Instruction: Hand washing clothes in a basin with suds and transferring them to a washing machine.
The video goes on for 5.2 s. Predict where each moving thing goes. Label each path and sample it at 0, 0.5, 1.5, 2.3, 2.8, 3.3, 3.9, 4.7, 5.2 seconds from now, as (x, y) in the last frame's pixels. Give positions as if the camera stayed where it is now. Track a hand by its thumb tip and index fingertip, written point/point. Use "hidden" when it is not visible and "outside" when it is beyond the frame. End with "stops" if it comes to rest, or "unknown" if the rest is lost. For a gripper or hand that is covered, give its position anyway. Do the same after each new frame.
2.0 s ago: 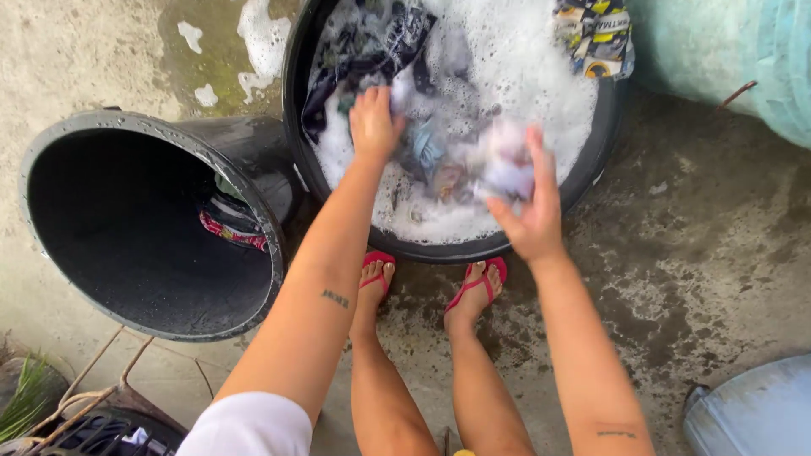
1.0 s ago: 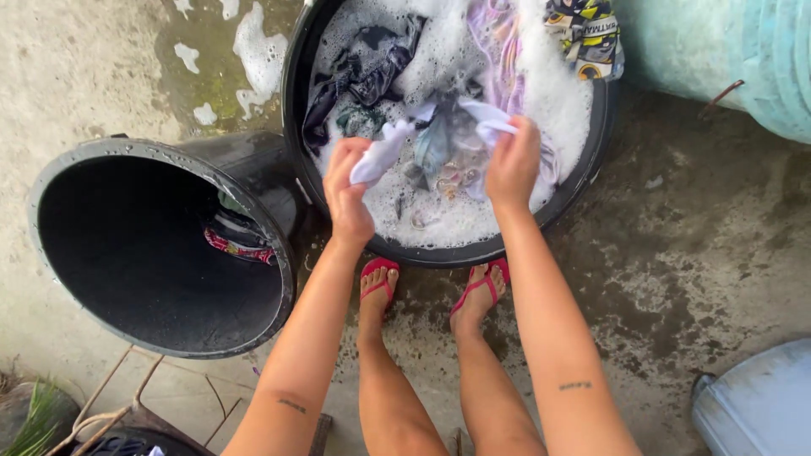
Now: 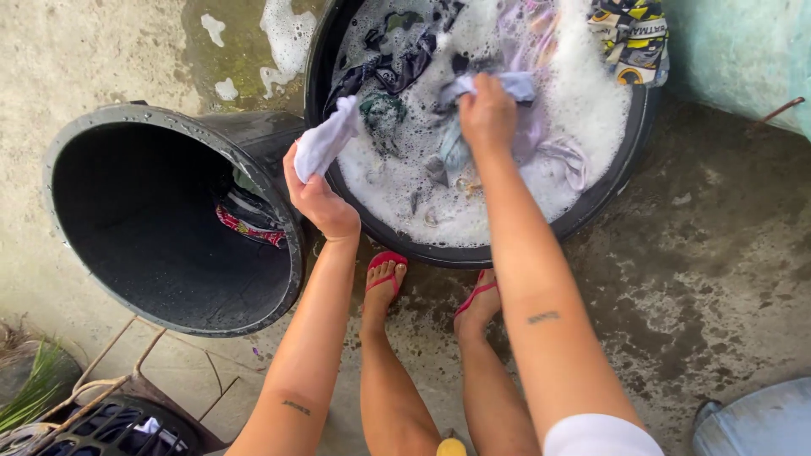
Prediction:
white and black sock: (324, 139) (445, 116) (483, 148) (479, 128) (473, 145) (480, 133) outside hidden outside
white and black sock: (492, 87) (518, 99) (498, 144) (487, 126) (481, 138) (482, 139) outside hidden outside
left hand: (311, 175)/(310, 135) (461, 158)/(459, 151) (491, 127)/(507, 124) (454, 115)/(459, 120) (454, 116)/(472, 132) (470, 154)/(460, 94) (543, 360)/(603, 372) outside outside
right hand: (470, 95)/(474, 90) (505, 145)/(504, 123) (437, 189)/(450, 177) (439, 150)/(457, 132) (473, 107)/(488, 120) (470, 140)/(481, 125) (562, 183)/(521, 152) unknown

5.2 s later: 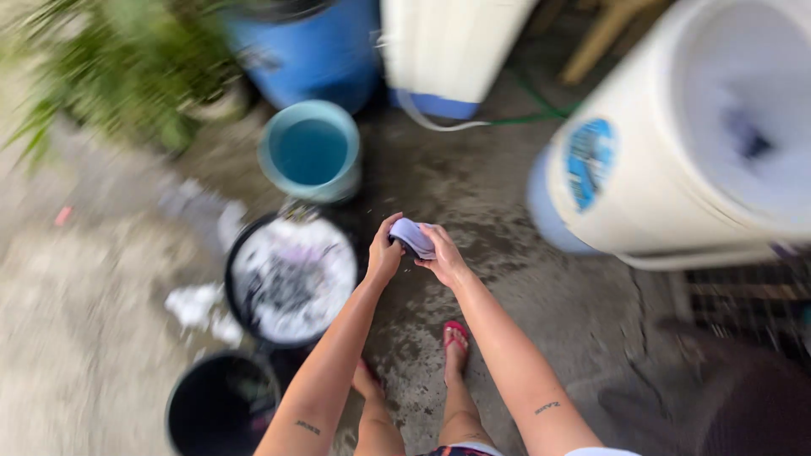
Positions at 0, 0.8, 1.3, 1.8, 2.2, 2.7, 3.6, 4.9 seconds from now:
white and black sock: (411, 237) outside outside hidden hidden hidden hidden hidden
white and black sock: (412, 241) outside outside hidden hidden hidden hidden hidden
lilac garment: (321, 266) (321, 266) (321, 266) (321, 266) (321, 266) (319, 271) (303, 320) hidden
pink patterned garment: hidden hidden hidden hidden hidden (347, 260) (335, 269) (299, 309)
left hand: (397, 243)/(401, 214) (705, 76)/(731, 47) (458, 158)/(465, 144) (311, 292)/(313, 283) (324, 319)/(326, 316) (310, 297)/(310, 297) (324, 304)/(334, 305) (304, 334)/(316, 319)
right hand: (428, 221)/(423, 223) (723, 92)/(762, 84) (549, 169)/(559, 156) (384, 237)/(379, 229) (355, 266)/(350, 254) (322, 297)/(317, 286) (335, 304)/(333, 288) (301, 323)/(303, 303)

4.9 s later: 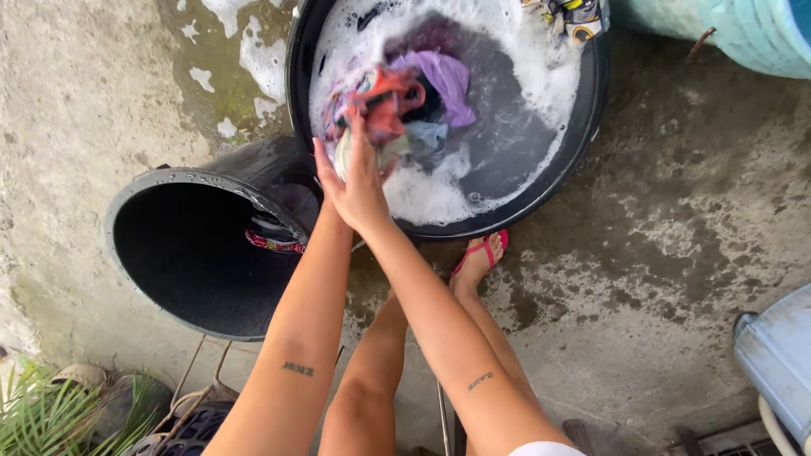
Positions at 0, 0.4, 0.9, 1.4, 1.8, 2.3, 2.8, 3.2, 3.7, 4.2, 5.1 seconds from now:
white and black sock: hidden hidden hidden hidden hidden hidden hidden hidden (391, 235) (418, 239) hidden
dark navy garment: hidden hidden hidden hidden hidden hidden (299, 151) (362, 173) (334, 193) (334, 193) (475, 162)
dark green garment: (346, 108) (346, 108) (346, 108) (346, 108) (346, 108) (316, 126) (348, 143) (407, 204) (333, 230) stops
coral red garment: (390, 99) (380, 79) (380, 79) (380, 79) (380, 79) (391, 75) (414, 114) hidden hidden hidden hidden
small white garment: (361, 152) (340, 121) (337, 130) (402, 152) (430, 144) hidden hidden hidden hidden hidden hidden
grey garment: hidden hidden (443, 166) (483, 107) (477, 114) hidden hidden hidden hidden hidden hidden
pink patterned garment: (342, 111) (343, 122) (344, 134) (344, 143) (344, 143) hidden hidden hidden hidden hidden hidden
royal blue garment: hidden hidden hidden hidden hidden hidden hidden hidden (362, 102) (394, 92) (471, 125)
left hand: (319, 145)/(352, 129) (322, 140)/(313, 134) (339, 148)/(307, 131) (408, 179)/(394, 158) (359, 180)/(352, 172) (430, 167)/(415, 145) (353, 220)/(345, 204) (369, 166)/(336, 161) (405, 248)/(398, 239) (406, 246)/(404, 239) (362, 199)/(348, 185)
right hand: (332, 166)/(359, 127) (405, 200)/(452, 177) (463, 140)/(437, 143) (478, 136)/(493, 120) (462, 162)/(477, 145) (312, 113)/(298, 106) (366, 142)/(355, 116) (490, 190)/(503, 156) (438, 213)/(437, 180) (354, 151)/(342, 125) (487, 167)/(493, 130)

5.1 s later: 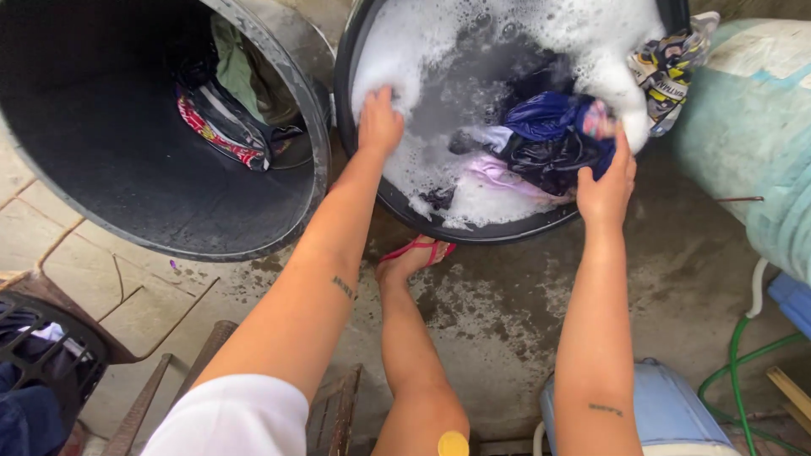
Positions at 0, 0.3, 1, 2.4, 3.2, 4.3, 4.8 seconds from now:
white and black sock: hidden hidden (417, 144) (473, 230) (605, 352) outside outside
dark navy garment: (555, 155) (577, 143) stops
royal blue garment: (551, 117) (561, 99) (561, 99) (561, 99) (561, 99) hidden hidden
left hand: (396, 114)/(389, 88) (449, 138)/(441, 123) (402, 137)/(399, 126) (539, 191)/(570, 204) (645, 414)/(654, 446) outside outside
right hand: (589, 169)/(622, 140) (488, 150)/(501, 114) (434, 137)/(434, 117) (621, 379)/(659, 369) unknown

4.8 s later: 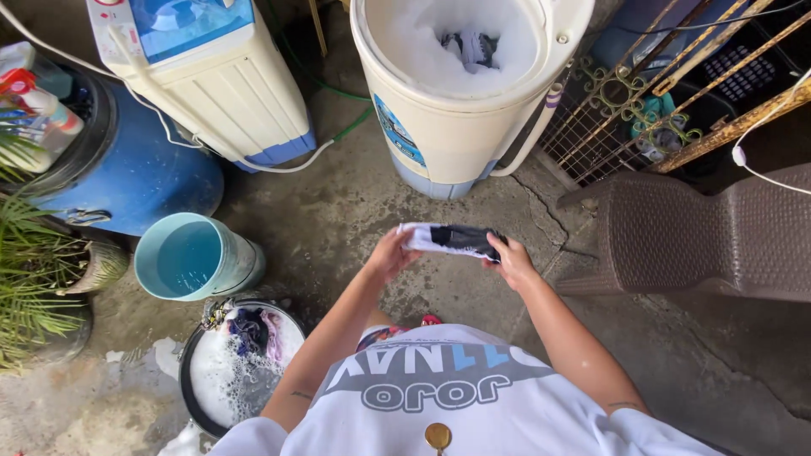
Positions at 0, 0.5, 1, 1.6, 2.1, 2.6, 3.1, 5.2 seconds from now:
white and black sock: (450, 239) (476, 59) (488, 9) stops
left hand: (410, 228)/(418, 228) (405, 19)/(406, 4) (449, 18)/outside outside outside outside outside unknown
right hand: (489, 235)/(484, 240) (522, 37)/(517, 30) (525, 17)/(526, 17) outside outside outside outside unknown

